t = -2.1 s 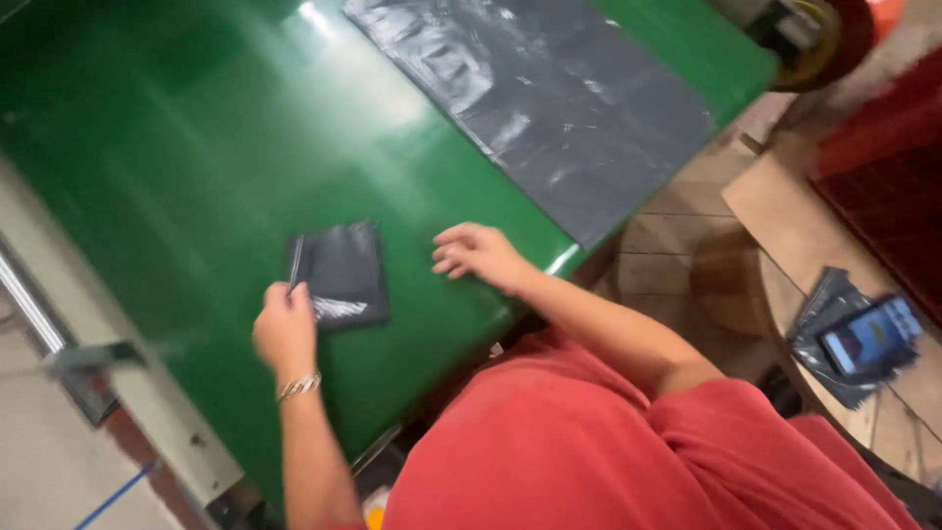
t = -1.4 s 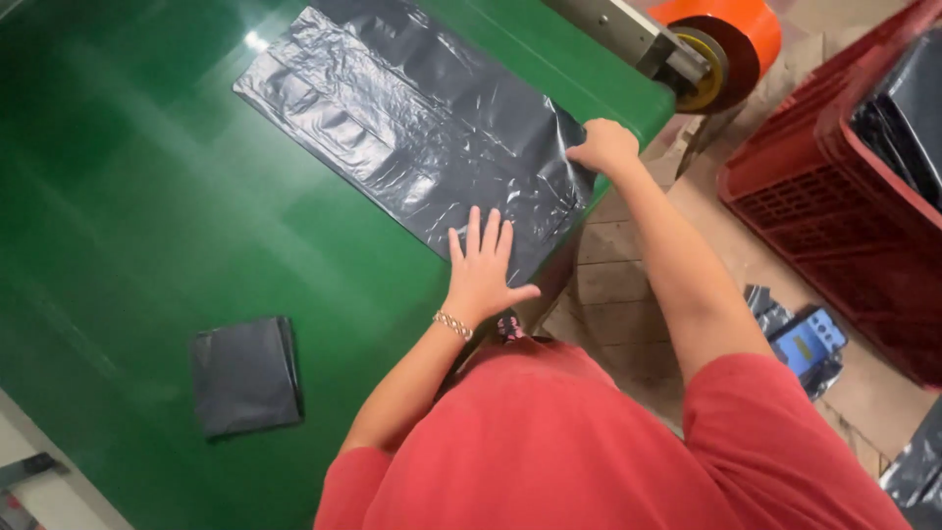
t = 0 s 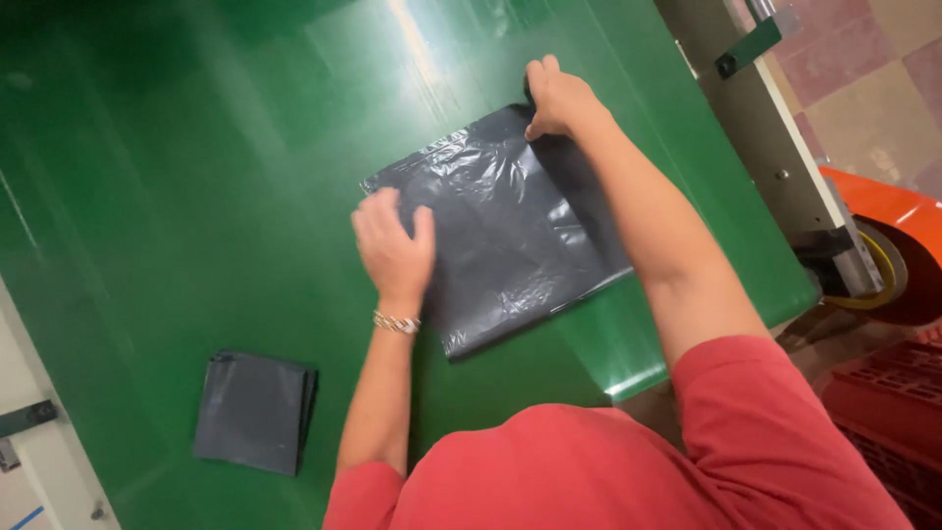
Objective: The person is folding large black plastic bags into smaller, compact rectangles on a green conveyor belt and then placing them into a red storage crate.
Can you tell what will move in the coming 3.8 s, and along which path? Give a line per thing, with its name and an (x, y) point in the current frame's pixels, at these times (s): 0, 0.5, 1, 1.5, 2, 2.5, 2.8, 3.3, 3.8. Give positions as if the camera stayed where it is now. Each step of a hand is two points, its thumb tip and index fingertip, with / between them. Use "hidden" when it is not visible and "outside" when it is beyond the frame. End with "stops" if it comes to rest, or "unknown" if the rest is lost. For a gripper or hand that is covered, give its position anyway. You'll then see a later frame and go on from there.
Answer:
folded black plastic bag: (255, 411) (255, 411) (255, 411) (255, 411) (255, 411) (255, 411) (269, 430) (296, 467) outside
black plastic bag: (493, 228) (506, 273) (525, 269) (553, 298) (586, 259) (358, 358) (294, 374) (306, 437) (771, 499)
left hand: (425, 215)/(402, 196) (377, 250)/(450, 237) (474, 354)/(436, 328) (561, 352)/(558, 351) (559, 252)/(535, 241) (265, 427)/(249, 419) (239, 408)/(200, 409) (284, 460)/(264, 447) outside
right hand: (527, 142)/(536, 93) (582, 229)/(582, 227) (622, 279)/(611, 275) (542, 369)/(529, 362) (611, 291)/(606, 288) (370, 397)/(374, 372) (285, 427)/(292, 399) (306, 513)/(323, 431) outside

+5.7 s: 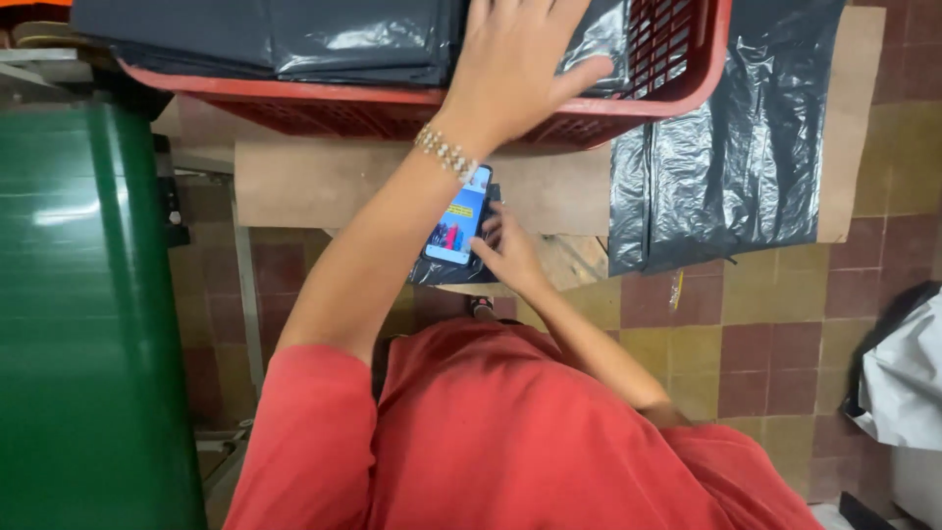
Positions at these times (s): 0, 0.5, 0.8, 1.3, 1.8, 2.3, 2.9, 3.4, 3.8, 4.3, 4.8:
right hand: (470, 237)/(491, 202) (428, 219)/(497, 179) (438, 214)/(501, 177) (229, 294)/(215, 258) (117, 282)/(104, 256) (43, 261)/(48, 236) (45, 235)/(78, 237) (76, 265)/(81, 218) outside outside outside

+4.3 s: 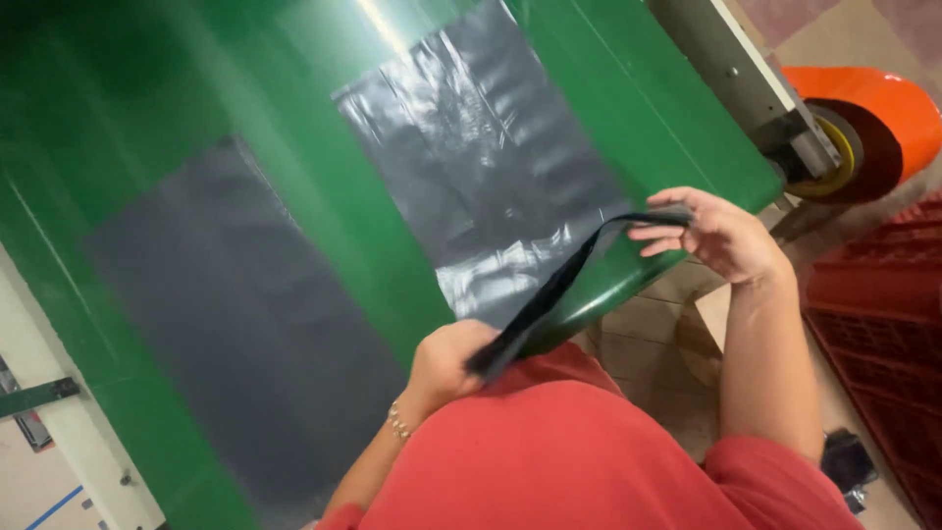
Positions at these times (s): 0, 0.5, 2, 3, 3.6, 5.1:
black plastic bag: (486, 184) (481, 172) (513, 218) (516, 206) (547, 218) (535, 211)
black plastic bag: (250, 331) (250, 331) (250, 331) (250, 331) (250, 331) (250, 352)
left hand: (491, 346)/(496, 335) (395, 179)/(394, 178) (410, 250)/(415, 245) (490, 297)/(478, 301) (508, 217)/(484, 227) (205, 486)/(198, 485)
right hand: (684, 216)/(649, 197) (520, 100)/(536, 84) (610, 196)/(585, 200) (506, 294)/(477, 256) (573, 230)/(564, 230) (387, 390)/(364, 384)

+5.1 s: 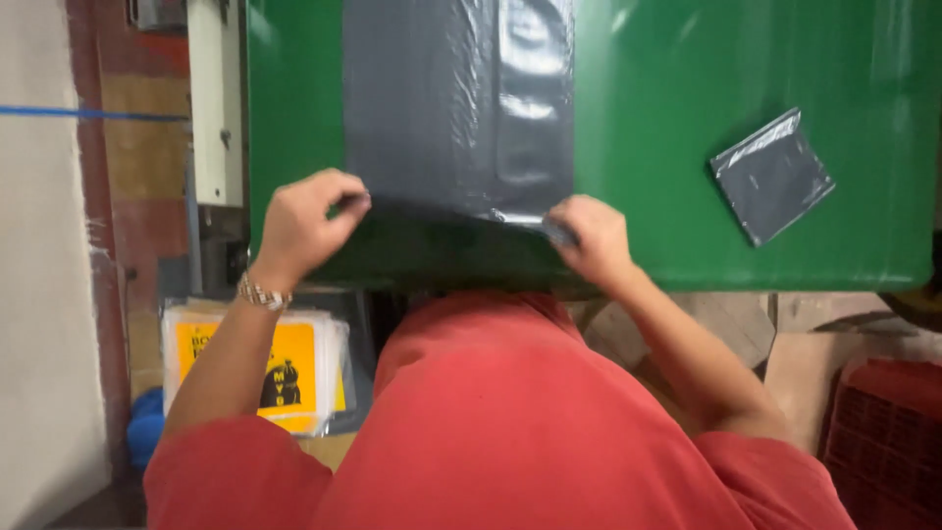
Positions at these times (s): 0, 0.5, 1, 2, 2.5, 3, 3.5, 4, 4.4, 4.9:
black plastic bag: (459, 110) (455, 2) outside (453, 19) (459, 29) (493, 101) (510, 87) (661, 138) (792, 164) (778, 172)
left hand: (368, 200)/(367, 194) outside outside (386, 75)/(364, 23) (398, 101)/(389, 106) (462, 26)/(471, 97) (485, 62)/(461, 47) (655, 106)/(636, 94) (783, 133)/(767, 118) (777, 146)/(776, 122)
right hand: (552, 236)/(548, 215) outside outside (533, 69)/(537, 59) (467, 118)/(443, 56) (499, 159)/(483, 148) (517, 105)/(508, 110) (663, 159)/(696, 141) (805, 189)/(872, 180) (789, 189)/(873, 165)

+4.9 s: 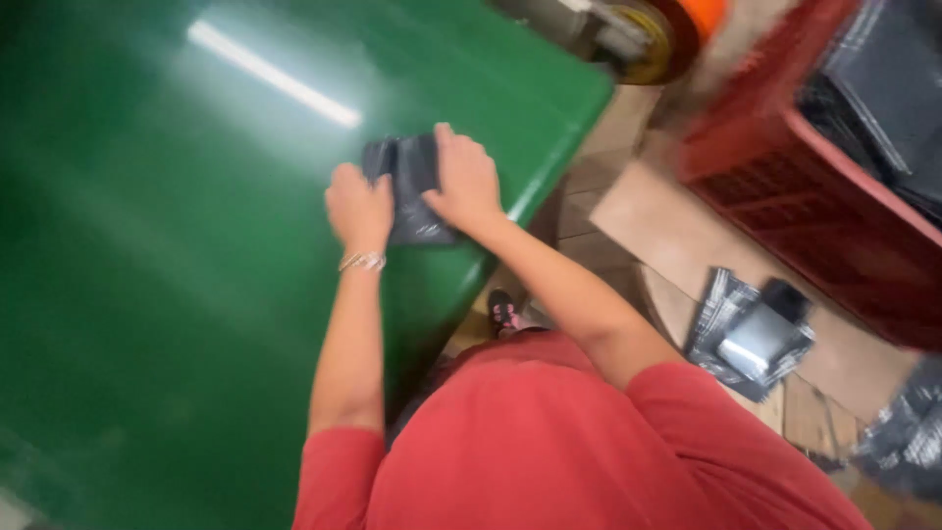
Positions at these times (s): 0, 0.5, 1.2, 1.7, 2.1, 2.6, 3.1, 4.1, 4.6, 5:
black plastic bag: (412, 196) (629, 176) hidden hidden hidden hidden hidden hidden hidden hidden
black plastic bag: (411, 190) (623, 168) outside (908, 102) (889, 69) hidden hidden hidden hidden hidden
left hand: (389, 179)/(362, 176) (619, 153)/(600, 132) (915, 98)/outside (903, 113)/(890, 90) (821, 199)/(845, 136) (471, 396)/(472, 377) outside/(352, 517) outside (380, 387)/(377, 376) (430, 199)/(394, 170)
right hand: (428, 193)/(439, 122) (639, 157)/(650, 116) outside outside outside (841, 331)/(834, 326) unknown

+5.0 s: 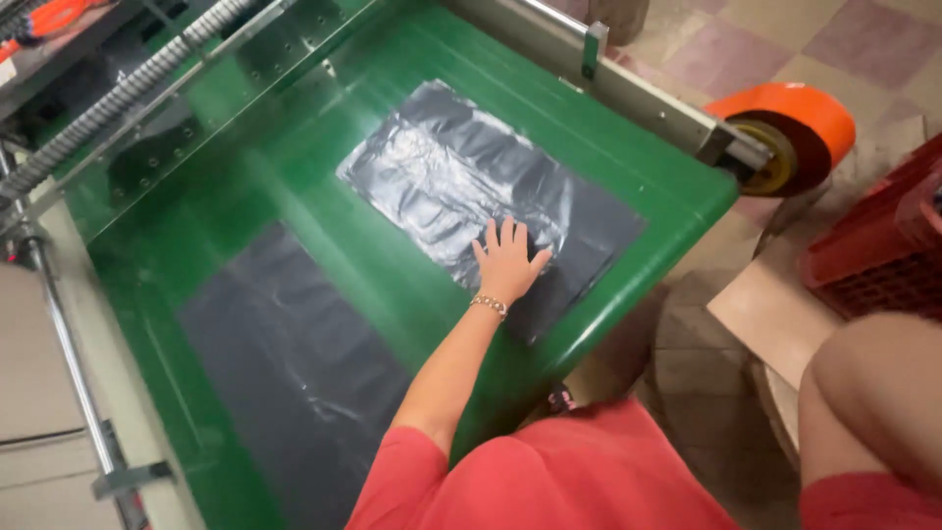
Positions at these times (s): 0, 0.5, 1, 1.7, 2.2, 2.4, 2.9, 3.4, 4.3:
black plastic bag: (490, 203) (483, 205) (474, 211) (462, 238) (470, 236) (469, 236) (458, 236) (465, 250) (460, 229)
left hand: (548, 253)/(522, 229) (561, 242)/(538, 200) (575, 293)/(549, 240) (479, 353)/(476, 348) (379, 225)/(377, 227) (389, 222)/(374, 226) (423, 223)/(410, 216) (376, 237)/(432, 233) (465, 203)/(489, 210)

